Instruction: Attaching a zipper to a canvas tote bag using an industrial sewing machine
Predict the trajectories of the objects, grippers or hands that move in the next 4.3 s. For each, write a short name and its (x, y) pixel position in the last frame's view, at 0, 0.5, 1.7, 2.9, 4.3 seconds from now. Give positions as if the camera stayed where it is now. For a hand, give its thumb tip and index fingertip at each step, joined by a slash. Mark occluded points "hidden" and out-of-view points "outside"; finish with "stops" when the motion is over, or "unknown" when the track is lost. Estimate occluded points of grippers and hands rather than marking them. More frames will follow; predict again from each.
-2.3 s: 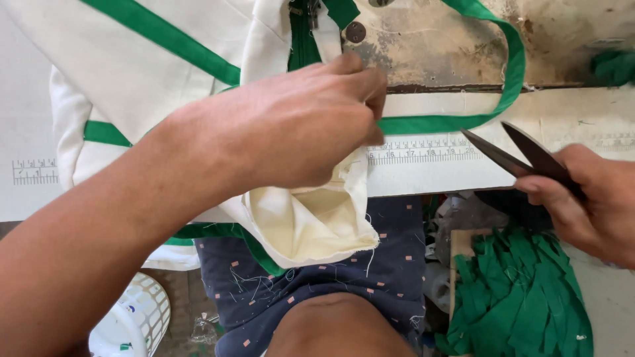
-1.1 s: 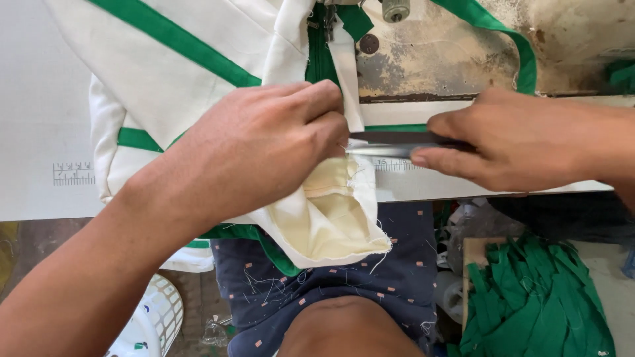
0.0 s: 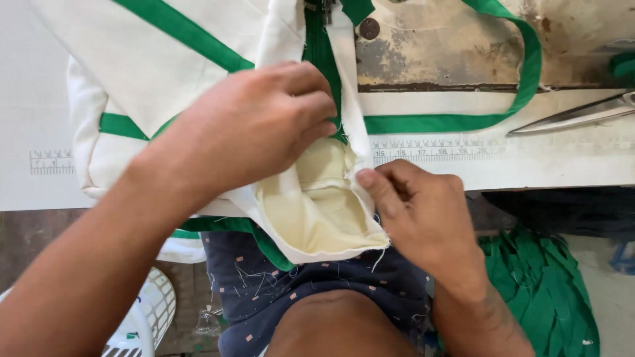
white canvas tote bag with green straps: (218, 104) (216, 111) (218, 107) (219, 87) (212, 34)
left hand: (330, 124)/(318, 119) (314, 143)/(329, 136) (299, 137)/(326, 110) (316, 123)/(340, 86) (308, 68)/(338, 44)
right hand: (368, 174)/(381, 194) (360, 188)/(372, 200) (343, 163)/(343, 91) (346, 167)/(336, 75) (342, 118)/(335, 22)

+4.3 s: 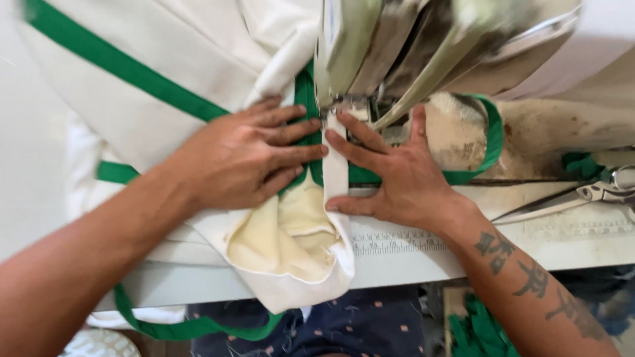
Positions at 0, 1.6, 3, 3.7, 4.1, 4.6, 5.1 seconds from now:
white canvas tote bag with green straps: (213, 134) (219, 216) (230, 170) (228, 172) (224, 168) (222, 174) (230, 170)
left hand: (304, 173)/(331, 151) outside/(206, 203) (316, 215)/(326, 187) (316, 223)/(328, 184) (298, 222)/(326, 183) (331, 232)/(326, 189) (320, 195)/(329, 180)
right hand: (333, 207)/(328, 133) (541, 262)/(538, 256) (345, 238)/(348, 237) (359, 237)/(373, 228) (338, 254)/(347, 234) (334, 234)/(335, 200) (329, 245)/(333, 210)

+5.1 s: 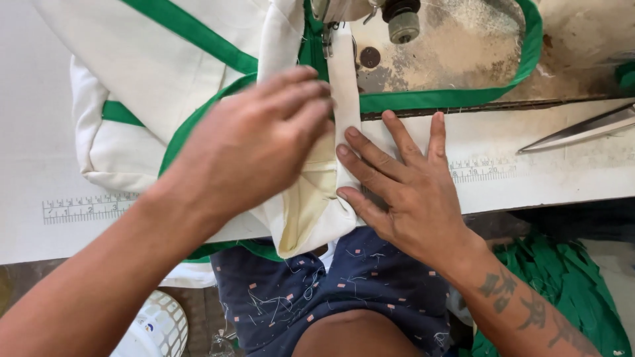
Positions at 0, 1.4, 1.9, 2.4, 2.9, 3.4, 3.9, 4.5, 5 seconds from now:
white canvas tote bag with green straps: (223, 109) (218, 110) (218, 103) (219, 105) (217, 107) (217, 99) (200, 75) (193, 56) (198, 52)
left hand: (322, 132)/(331, 114) (316, 159)/(335, 116) (296, 134)/(310, 108) (295, 160)/(303, 144) (329, 155)/(336, 117) (324, 160)/(335, 119) (320, 125)/(332, 83) (308, 64)/(313, 38) (336, 99)/(323, 13)
right hand: (339, 191)/(338, 148) (334, 177)/(333, 122) (335, 174)/(333, 124) (337, 175)/(334, 125) (335, 179)/(334, 123) (337, 181)/(333, 125) (341, 152)/(331, 95) (340, 125)/(330, 71) (338, 118)/(340, 51)

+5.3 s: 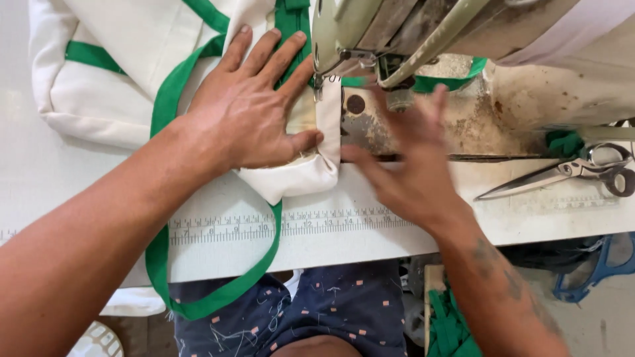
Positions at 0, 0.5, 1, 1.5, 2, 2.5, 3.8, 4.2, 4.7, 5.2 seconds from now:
white canvas tote bag with green straps: (193, 74) (193, 76) (195, 88) (216, 87) (142, 185) (169, 188) (159, 187) (163, 179) (156, 180) (156, 183)
left hand: (325, 136)/(313, 58) (324, 135)/(316, 54) (168, 129)/(184, 111) (203, 102)/(267, 96) (299, 253)/(292, 159) (294, 213)/(326, 176) (283, 224)/(327, 184) (290, 250)/(332, 178) (291, 208)/(323, 176) (312, 228)/(320, 179)
right hand: (358, 150)/(383, 90) (571, 154)/(588, 145) (275, 214)/(293, 199) (294, 217)/(295, 211) (302, 345)/(343, 329) outside/(303, 318) (349, 227)/(360, 219) (337, 216)/(363, 208) (334, 227)/(343, 225) (320, 203)/(327, 128)

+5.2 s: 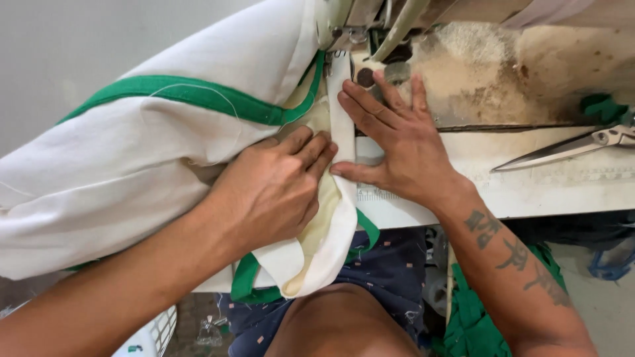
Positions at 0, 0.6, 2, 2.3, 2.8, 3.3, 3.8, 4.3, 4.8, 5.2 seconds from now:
white canvas tote bag with green straps: (189, 154) (188, 144) (177, 124) (208, 185) (222, 183) (221, 190) (232, 176) (218, 170) (207, 178) (204, 179)
left hand: (326, 194)/(334, 147) (320, 163)/(335, 115) (282, 251)/(280, 243) (344, 277)/(335, 281) (364, 308)/(344, 282) (317, 160)/(270, 137) (310, 132)/(300, 105) (312, 151)/(334, 109) (286, 148)/(334, 112) (291, 148)/(332, 122)
right hand: (335, 170)/(339, 97) (335, 169)/(337, 93) (391, 216)/(401, 217) (380, 233)/(391, 207) (350, 181)/(376, 166) (359, 190)/(371, 188) (358, 191)/(352, 205) (347, 202)/(355, 204) (336, 161)/(337, 106) (335, 158)/(334, 106)

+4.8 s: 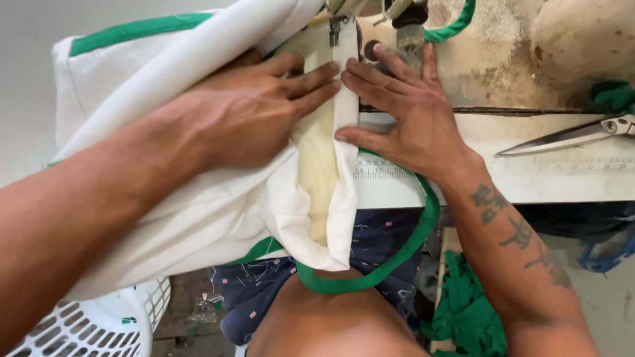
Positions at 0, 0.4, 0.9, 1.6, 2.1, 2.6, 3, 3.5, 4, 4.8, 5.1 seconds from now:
white canvas tote bag with green straps: (203, 149) (201, 150) (201, 141) (210, 145) (217, 146) (224, 132) (217, 150) (208, 139) (202, 121) (194, 115) (207, 174)
left hand: (288, 121)/(340, 86) (292, 122)/(336, 97) (312, 144)/(337, 92) (320, 166)/(334, 89) (318, 159)/(330, 78) (323, 166)/(339, 86) (320, 163)/(345, 93) (313, 147)/(345, 74) (308, 123)/(344, 59) (286, 191)/(300, 97) outside/(327, 328)
right hand: (339, 138)/(342, 79) (338, 135)/(340, 78) (422, 185)/(421, 155) (354, 167)/(354, 162) (342, 168)/(349, 163) (341, 133)/(341, 77) (346, 131)/(350, 72) (341, 115)/(346, 55) (341, 99)/(347, 37) (446, 190)/(447, 156) (330, 310)/(296, 249)

